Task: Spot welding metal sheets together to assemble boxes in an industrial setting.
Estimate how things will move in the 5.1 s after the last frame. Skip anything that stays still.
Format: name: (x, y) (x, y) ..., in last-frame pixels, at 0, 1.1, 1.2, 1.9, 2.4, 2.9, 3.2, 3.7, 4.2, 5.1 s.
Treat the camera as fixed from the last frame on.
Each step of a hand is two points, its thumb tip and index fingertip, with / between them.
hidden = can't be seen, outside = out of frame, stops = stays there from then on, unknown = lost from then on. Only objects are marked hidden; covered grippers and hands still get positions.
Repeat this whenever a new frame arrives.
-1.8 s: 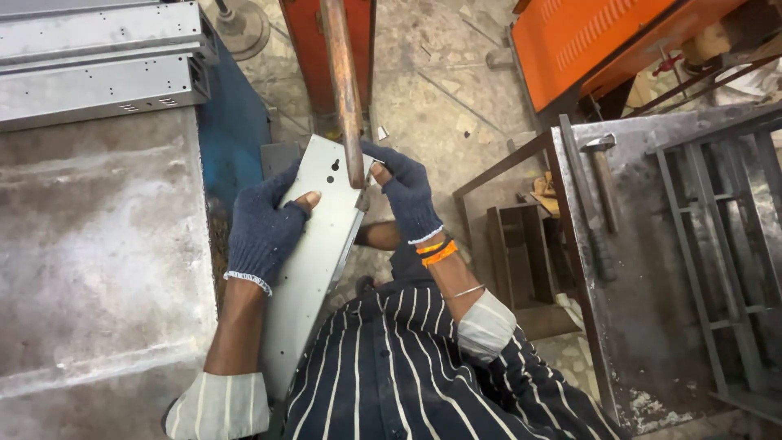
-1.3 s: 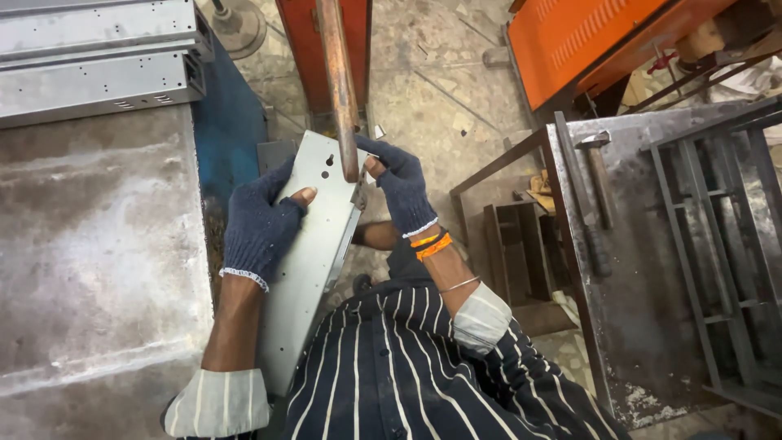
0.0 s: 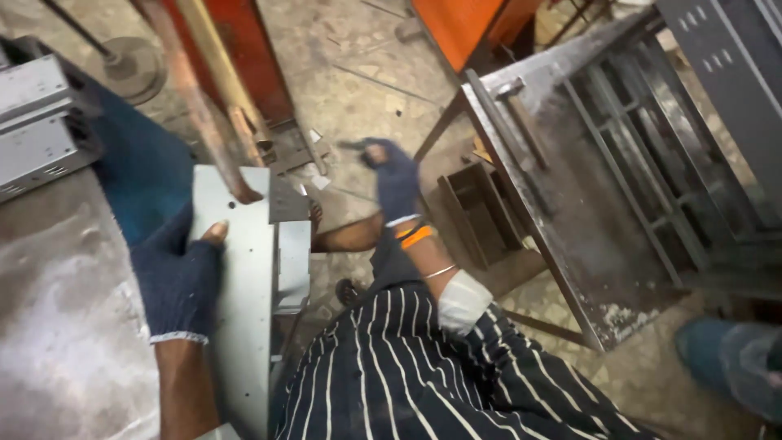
grey sheet-metal box frame: (244, 306) (255, 282) (255, 282) (271, 287) (272, 282) (265, 278) (266, 278) (258, 283) (259, 294) (254, 300)
hammer: (523, 122) (524, 120) (527, 114) (347, 242) (334, 235) (311, 231) (311, 237) (386, 199) (516, 111) (520, 110)
left hand: (221, 228)/(197, 204) (225, 221)/(193, 210) (221, 225)/(190, 216) (234, 216)/(212, 191) (236, 214)/(210, 191) (229, 208)/(208, 183) (229, 209)/(209, 188) (230, 215)/(214, 191) (231, 220)/(212, 193) (226, 228)/(208, 208)
right hand: (374, 148)/(367, 144) (535, 148)/(549, 140) (536, 147)/(549, 139) (345, 207)/(333, 213) (349, 184)/(333, 199) (303, 199)/(303, 213) (307, 209)/(302, 212) (368, 169)/(372, 171) (493, 139)/(509, 132) (371, 168)/(367, 135)

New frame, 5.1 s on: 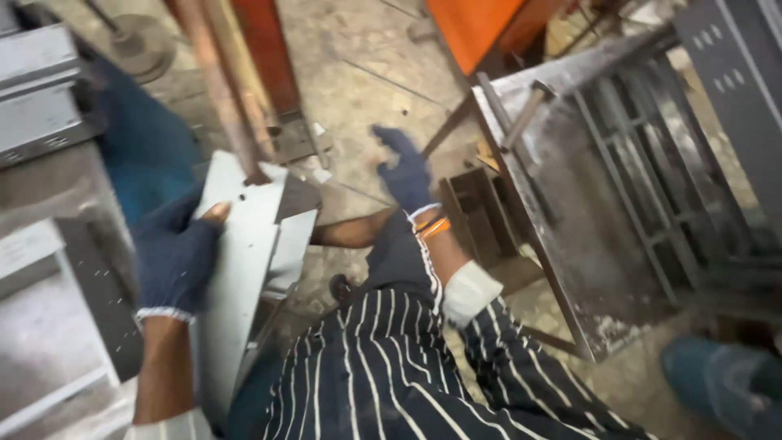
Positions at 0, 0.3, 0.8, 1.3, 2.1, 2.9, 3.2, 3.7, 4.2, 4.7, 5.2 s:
grey sheet-metal box frame: (244, 284) (241, 280) (244, 277) (245, 285) (228, 286) (230, 287) (231, 280) (235, 272) (240, 271) (238, 270) (239, 284)
small flat metal plate: hidden hidden hidden (523, 135) (299, 184) (282, 187) (280, 178) (284, 162) (294, 167) (296, 165) (291, 181)
left hand: (224, 209)/(208, 187) (220, 203)/(195, 186) (213, 207)/(186, 193) (219, 198)/(196, 181) (213, 208)/(204, 184) (210, 216)/(202, 200) (211, 210)/(202, 196) (206, 195)/(211, 188) (208, 196)/(209, 187) (208, 196)/(205, 184) (212, 206)/(207, 195)
right hand: (375, 164)/(375, 130) (544, 151)/(548, 148) (543, 154)/(547, 152) (514, 143)/(519, 140) (298, 189)/(283, 171) (276, 184)/(268, 174) (272, 175)/(264, 164) (283, 166)/(273, 152) (287, 172)/(279, 155) (285, 166)/(278, 149) (285, 230)/(275, 171)

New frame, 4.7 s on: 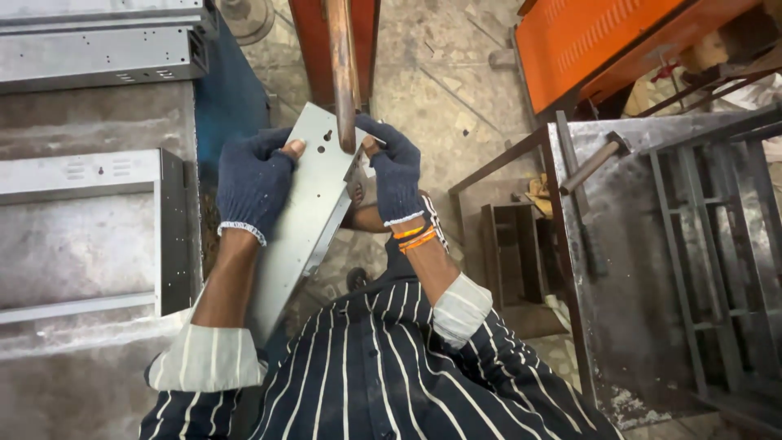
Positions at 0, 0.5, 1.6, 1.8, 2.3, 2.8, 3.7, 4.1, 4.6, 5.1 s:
grey sheet-metal box frame: (299, 220) (300, 233) (303, 222) (305, 221) (260, 202) (253, 198) (338, 291) (405, 316) (494, 314) (580, 334)
small flat metal plate: (373, 138) (370, 150) (378, 139) (380, 134) (373, 161) (375, 166) (429, 230) (515, 312) (567, 212) (441, 149)
left hand: (297, 144)/(295, 133) (298, 154)/(293, 144) (300, 141)/(299, 135) (299, 135)/(298, 126) (302, 125)/(296, 119) (306, 118)/(298, 114) (407, 242)/(398, 200) (521, 316)/(500, 314) (577, 231)/(557, 233) (453, 164)/(451, 169)
right hand: (363, 136)/(360, 120) (351, 194)/(360, 137) (360, 180)/(372, 127) (383, 181)/(367, 111) (363, 209)/(371, 142) (383, 209)/(373, 146) (456, 237)/(461, 229) (544, 342)/(543, 328) (564, 386)/(581, 392) (653, 341)/(686, 365)

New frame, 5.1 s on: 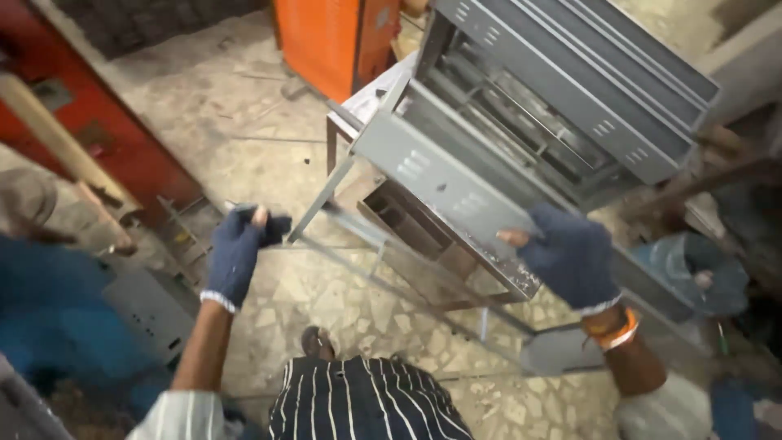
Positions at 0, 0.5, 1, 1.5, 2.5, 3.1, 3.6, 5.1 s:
grey sheet-metal box frame: (483, 257) (579, 142) (562, 103) (577, 77) (359, 148) stops
grey sheet-metal box frame: outside outside outside outside outside outside outside (120, 426)
small flat metal plate: (242, 207) (292, 222) (327, 222) (332, 221) (133, 410) hidden hidden hidden
left hand: (260, 211)/(269, 214) (310, 224)/(316, 230) (344, 221)/(349, 227) (351, 209)/(353, 223) (140, 397)/(174, 397) outside (79, 386)/(74, 390) (254, 274)/(252, 271)
right hand: (501, 235)/(538, 233) (535, 116)/(570, 114) (483, 93)/(506, 89) (493, 81)/(510, 46) (217, 327)/(207, 317) (261, 318)/(255, 306) (260, 321)/(256, 310) (258, 273)/(251, 263)

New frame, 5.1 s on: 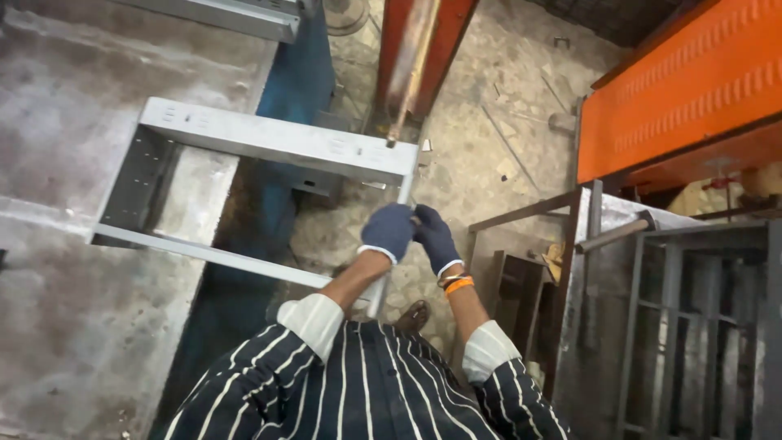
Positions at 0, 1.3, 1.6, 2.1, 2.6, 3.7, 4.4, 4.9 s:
grey sheet-metal box frame: (254, 202) (552, 303) (537, 305) (500, 293) (455, 251) (433, 232) stops
small flat metal plate: hidden hidden hidden hidden hidden (357, 174) (389, 147) (389, 140)
left hand: (412, 220)/(411, 215) (470, 239)/(462, 168) (465, 233)/(450, 179) (426, 226)/(409, 175) (422, 175)/(393, 109) (364, 191)/(363, 155) (375, 162)/(386, 140) (379, 150)/(385, 133)
right hand: (412, 221)/(414, 208) (526, 236)/(502, 221) (521, 240)/(497, 226) (476, 223)/(456, 215) (462, 165)/(440, 165) (431, 241)/(460, 167) (432, 246)/(459, 168) (433, 248)/(459, 170)

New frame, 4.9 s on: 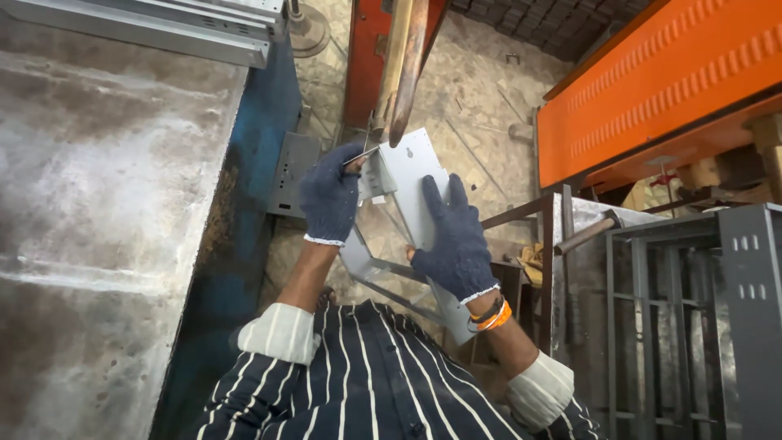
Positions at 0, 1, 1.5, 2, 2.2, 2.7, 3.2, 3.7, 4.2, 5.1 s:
grey sheet-metal box frame: (411, 232) (413, 236) (415, 236) (415, 235) (411, 239) (411, 236) (423, 237) (437, 232) stops
small flat metal plate: (362, 154) (379, 150) (380, 149) (383, 150) (386, 150) (384, 148) hidden hidden hidden hidden
left hand: (353, 164)/(357, 147) (395, 155)/(381, 135) (394, 152)/(382, 136) (397, 152)/(390, 135) (399, 154)/(393, 135) (399, 155)/(393, 137) (413, 185)/(379, 133) (399, 172)/(378, 136) (410, 178)/(381, 135) (399, 182)/(384, 140)
right hand: (412, 254)/(430, 177) (413, 259)/(427, 180) (413, 258)/(428, 179) (409, 258)/(432, 180) (398, 252)/(436, 179) (398, 244)/(437, 174) (400, 245)/(432, 168) (409, 232)/(436, 164) (411, 233)/(435, 169) (409, 241)/(442, 170)

